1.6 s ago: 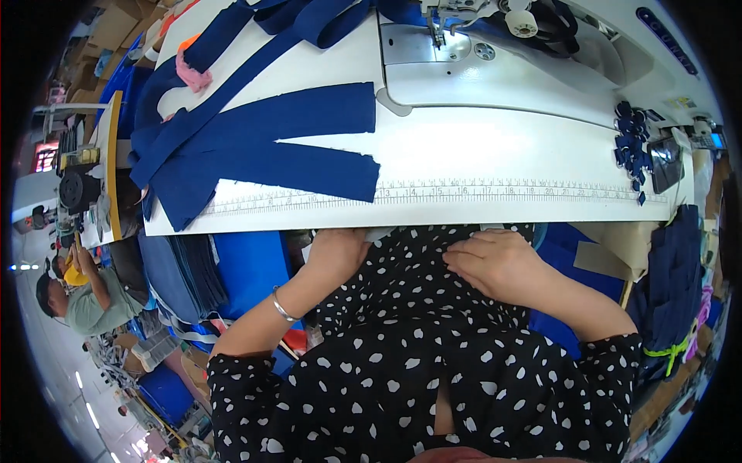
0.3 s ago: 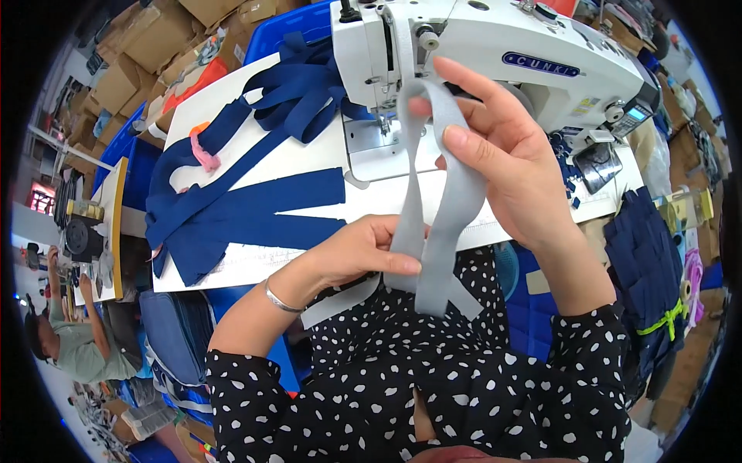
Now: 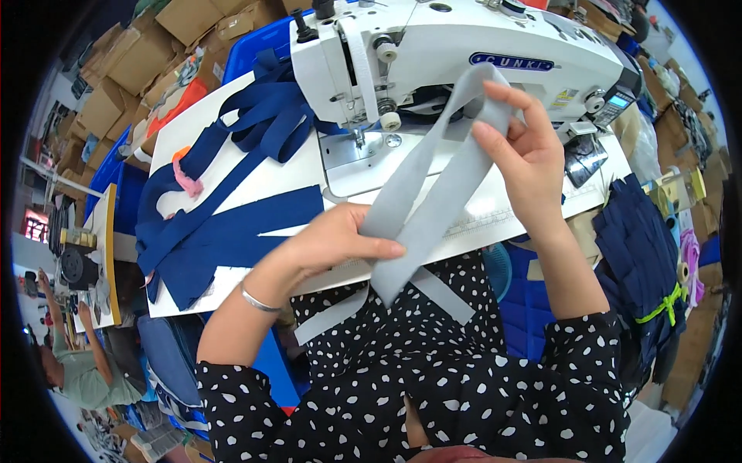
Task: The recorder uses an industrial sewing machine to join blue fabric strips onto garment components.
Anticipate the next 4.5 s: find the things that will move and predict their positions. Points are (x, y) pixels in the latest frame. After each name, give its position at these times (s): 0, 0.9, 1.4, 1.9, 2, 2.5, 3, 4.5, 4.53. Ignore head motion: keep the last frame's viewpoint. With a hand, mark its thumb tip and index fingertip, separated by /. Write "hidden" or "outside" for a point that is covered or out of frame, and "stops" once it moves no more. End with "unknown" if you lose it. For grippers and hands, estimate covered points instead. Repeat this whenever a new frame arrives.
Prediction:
grey webbing strip: (464, 156) (454, 175) (453, 174) (459, 174) (459, 174) (450, 174) (450, 183) (459, 180) (454, 175)
dark navy fabric strip: hidden hidden hidden hidden hidden hidden (635, 263) (548, 215) (521, 210)
left hand: (402, 254)/(406, 234) (337, 197)/(354, 168) (334, 191)/(339, 176) (338, 185)/(339, 179) (339, 185)/(339, 178) (330, 187)/(330, 180) (330, 180)/(330, 175) (356, 183)/(356, 178) (362, 182)/(362, 177)
right hand: (474, 134)/(482, 85) (634, 264)/(647, 250) (650, 272)/(654, 272) (636, 264)/(643, 257) (635, 266)/(641, 260) (644, 250)/(648, 249) (621, 251)/(630, 243) (557, 214)/(558, 209) (533, 209)/(534, 203)

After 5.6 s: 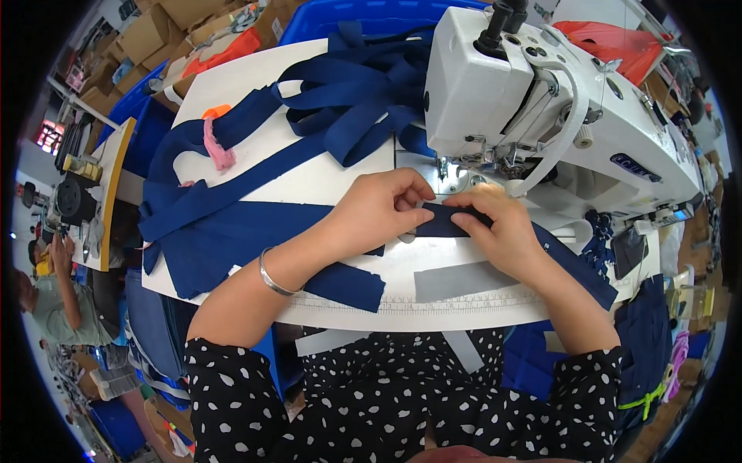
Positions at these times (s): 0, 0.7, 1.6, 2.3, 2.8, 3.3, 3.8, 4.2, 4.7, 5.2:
grey webbing strip: (464, 279) (461, 280) (453, 274) (461, 278) (456, 274) (453, 275) stops
blue webbing strip: (238, 188) (238, 188) (238, 188) (238, 188) (238, 190) (253, 182) (252, 179) (273, 219) stops
left hand: (427, 218)/(427, 199) (424, 216)/(427, 202) (411, 208)/(427, 201) (343, 224)/(347, 211) (305, 156)/(310, 146) (294, 164)/(299, 159) (288, 156)/(291, 151) (397, 204)/(427, 190) (403, 214)/(426, 201) (426, 220)/(425, 202)
right hand: (458, 221)/(450, 205) (454, 218)/(452, 203) (457, 223)/(447, 209) (459, 223)/(449, 211) (455, 219)/(445, 211) (453, 220)/(444, 211) (443, 225)/(440, 214) (434, 227)/(438, 205) (434, 223)/(444, 209) (434, 219)/(451, 217)

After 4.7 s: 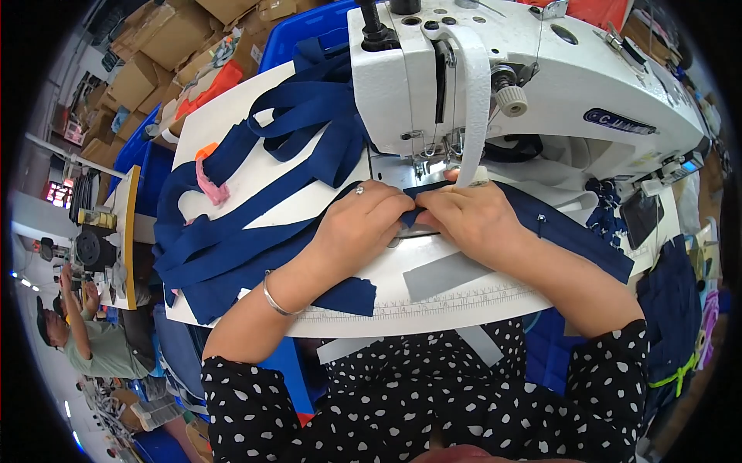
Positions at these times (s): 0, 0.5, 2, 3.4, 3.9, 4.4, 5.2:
grey webbing strip: (444, 274) (443, 275) (441, 276) (444, 252) (444, 243) (455, 244) (457, 232)
dark navy fabric strip: (541, 221) (540, 221) (540, 220) (547, 218) (543, 207) (562, 220) (548, 193)
blue webbing strip: (267, 241) (268, 241) (278, 236) (289, 226) (291, 213) (295, 198) (295, 198)
bunch of sewn blue and grey straps: (315, 110) (315, 110) (315, 110) (315, 110) (315, 110) (375, 82) (381, 92)
left hand: (389, 218)/(407, 202) (410, 221)/(404, 204) (394, 228)/(406, 211) (399, 209)/(413, 188) (391, 206)/(408, 175) (413, 37)/(369, 18) (413, 120)/(401, 68)
right hand: (419, 222)/(428, 207) (419, 219)/(436, 213) (445, 228)/(429, 211) (452, 200)/(435, 183) (453, 193)/(438, 171) (468, 183)/(442, 163) (470, 168)/(445, 149)

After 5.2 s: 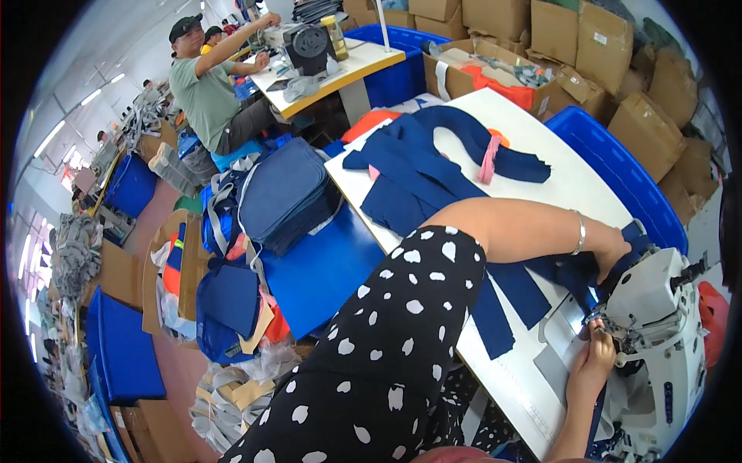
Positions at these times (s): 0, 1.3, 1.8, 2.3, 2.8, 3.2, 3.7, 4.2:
dark navy fabric strip: (599, 405) (588, 417) (578, 406) (586, 411) (604, 422) (614, 341) (605, 343) (595, 459)
bunch of sewn blue and grey straps: (609, 257) (628, 218) (655, 233) (641, 130) (434, 35) (232, 96) hidden hidden
left hand: (596, 288)/(621, 253) (642, 216)/(647, 191) (631, 228)/(642, 216) (644, 88)/(641, 76) outside (199, 71)/(192, 75) (272, 139)/(269, 127) (484, 340)/(514, 344)
right hand: (590, 349)/(594, 324) (582, 349)/(588, 332) (575, 333)/(597, 325) (580, 339)/(602, 329) (609, 350)/(624, 339) (609, 342)/(619, 332) (597, 344)/(616, 334) unknown

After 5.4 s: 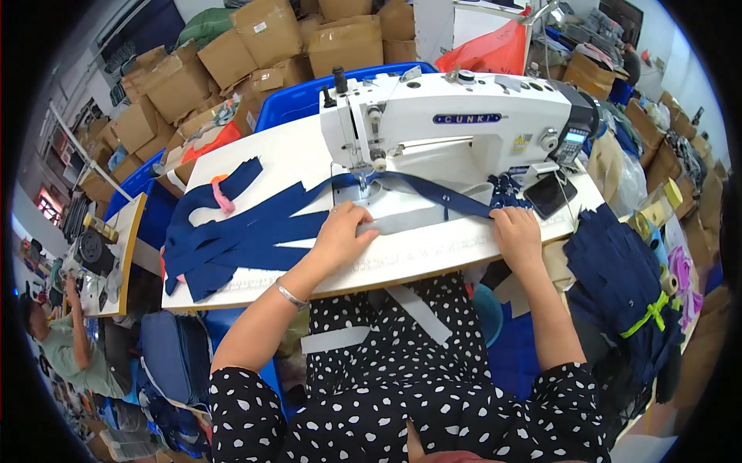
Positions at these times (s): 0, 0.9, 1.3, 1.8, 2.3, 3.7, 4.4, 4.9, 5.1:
grey webbing strip: (417, 218) (465, 178) (458, 179) (459, 179) (462, 182) (460, 179) stops
dark navy fabric strip: (443, 197) (391, 214) (383, 213) (384, 213) (399, 206) (435, 176) stops
blue webbing strip: (278, 214) (278, 214) (278, 214) (278, 214) (278, 214) (277, 230) (270, 227) (289, 225) (281, 222)
left hand: (372, 234)/(367, 222) (363, 219)/(373, 207) (365, 216)/(374, 201) (363, 213)/(361, 214) (374, 212)/(373, 210) (238, 249)/(234, 233) (222, 230)/(223, 220) (361, 243)/(364, 232) (368, 280)/(374, 259)
right hand: (500, 222)/(496, 213) (402, 212)/(407, 208) (386, 214)/(385, 206) (382, 217)/(383, 206) (395, 211)/(390, 193) (389, 208)/(377, 205) (387, 208)/(375, 204) (385, 214)/(375, 207) (379, 212)/(372, 206)

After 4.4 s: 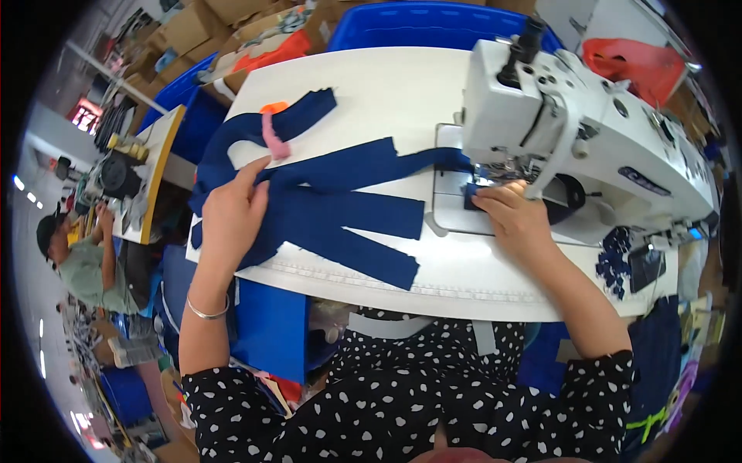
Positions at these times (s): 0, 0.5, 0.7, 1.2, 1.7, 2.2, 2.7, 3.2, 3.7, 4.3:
dark navy fabric strip: (562, 203) (571, 208) (569, 206) (571, 208) (570, 211) (569, 210) (569, 210) (571, 211) (573, 213) (577, 206)
blue webbing strip: (336, 183) (360, 191) (346, 187) (341, 179) (331, 172) stops
left hand: (271, 188)/(275, 172) (453, 251)/(461, 237) (446, 298)/(462, 277) (456, 211)/(474, 190) (453, 206)/(469, 197) (457, 216)/(471, 205) (465, 218)/(465, 206) (456, 211)/(465, 204) (456, 210)/(466, 203) (458, 211)/(478, 196)
right hand: (494, 211)/(482, 200) (490, 219)/(482, 207) (485, 217)/(480, 207) (484, 220)/(485, 202) (479, 220)/(480, 200) (478, 220)/(481, 204) (479, 218)/(479, 201) (492, 219)/(484, 210) (493, 221)/(483, 210) (501, 211)/(492, 201)

